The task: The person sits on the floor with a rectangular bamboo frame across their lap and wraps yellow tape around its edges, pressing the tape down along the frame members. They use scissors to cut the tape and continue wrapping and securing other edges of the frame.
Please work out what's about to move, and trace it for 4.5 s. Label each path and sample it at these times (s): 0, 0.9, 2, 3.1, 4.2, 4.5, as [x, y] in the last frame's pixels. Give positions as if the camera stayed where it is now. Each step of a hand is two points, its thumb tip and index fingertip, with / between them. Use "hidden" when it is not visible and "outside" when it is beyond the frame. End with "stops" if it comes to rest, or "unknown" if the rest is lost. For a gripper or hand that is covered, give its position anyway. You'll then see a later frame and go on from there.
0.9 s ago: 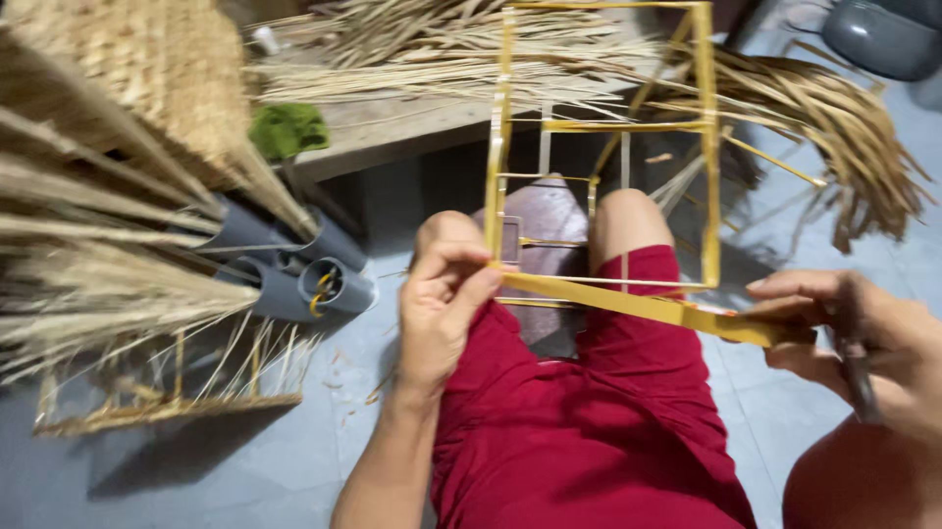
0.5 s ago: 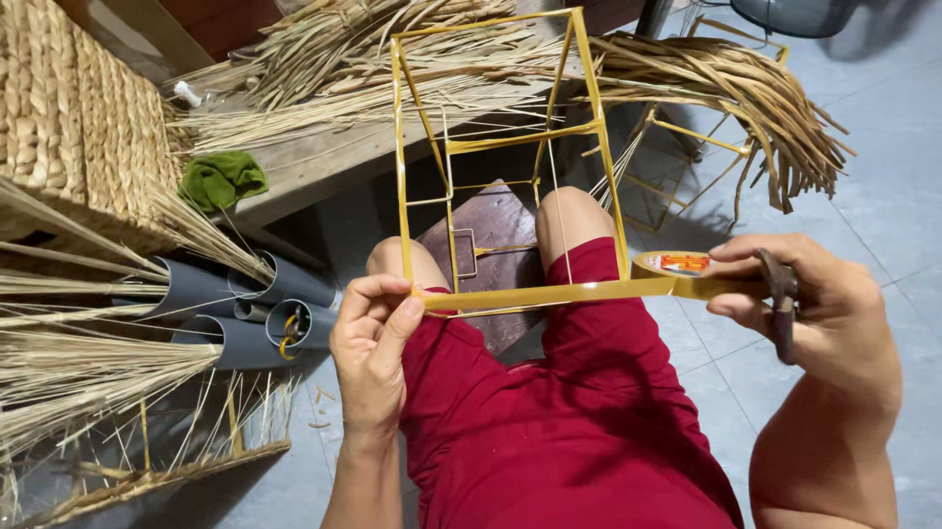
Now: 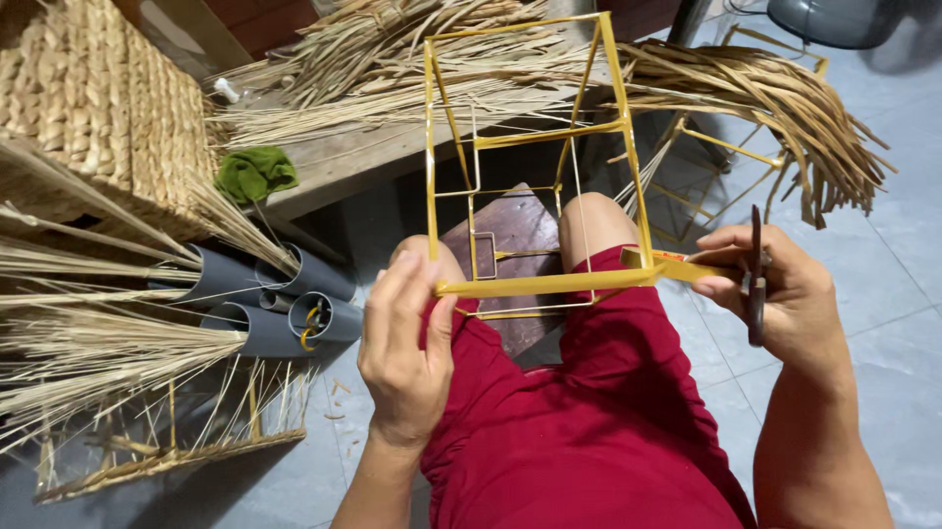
roll of yellow tape: [665, 266] [659, 260] [693, 265] [739, 261] [425, 143] [323, 282]
large dark scissors: [757, 279] [750, 249] [773, 257] [667, 365] [694, 304] [673, 289]
left hand: [447, 296]/[439, 263] [557, 292]/[567, 262] [667, 263]/[669, 246] [686, 251]/[696, 249] [423, 239]/[411, 209] [344, 343]/[325, 326]
right hand: [699, 286]/[709, 243] [694, 274]/[705, 243] [707, 271]/[731, 238] [635, 387]/[635, 350] [645, 275]/[684, 265] [627, 260]/[655, 241]

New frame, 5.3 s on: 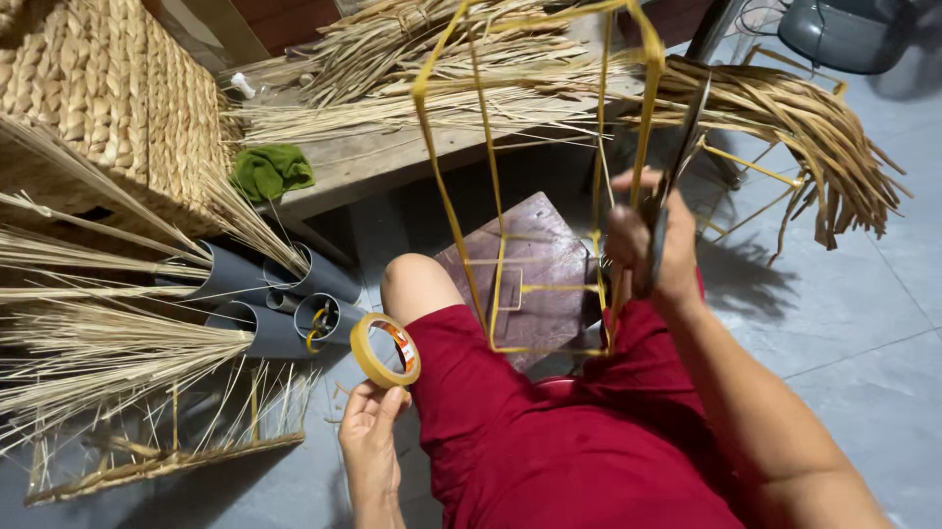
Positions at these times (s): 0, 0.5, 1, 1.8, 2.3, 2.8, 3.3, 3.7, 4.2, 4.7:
yellow-taped box frame: [542, 169] [530, 181] [527, 152] [526, 144] [532, 157] [535, 160] [531, 163] [530, 158] [534, 145] [535, 157]
roll of yellow tape: [386, 350] [394, 327] [452, 288] [504, 173] [507, 169] [597, 130] [660, 135] [633, 164] [603, 186] [601, 189]
large dark scissors: [670, 184] [627, 98] [686, 99] [596, 135] [591, 125] [662, 75] [684, 101] [668, 134] [641, 156] [645, 161]
left hand: [397, 392]/[388, 379] [402, 372]/[393, 356] [437, 341]/[438, 320] [445, 155]/[438, 139] [459, 176]/[455, 161] [465, 172]/[463, 161] [464, 171]/[465, 163] [467, 161]/[469, 154] [502, 151]/[514, 124] [532, 171]/[529, 139]
right hand: [620, 217]/[625, 189] [588, 120]/[584, 98] [636, 111]/[641, 85] [546, 169]/[547, 134] [544, 150]/[544, 127] [634, 119]/[612, 82] [671, 128]/[669, 91] [641, 160]/[652, 130] [614, 172]/[620, 153] [617, 173]/[621, 158]

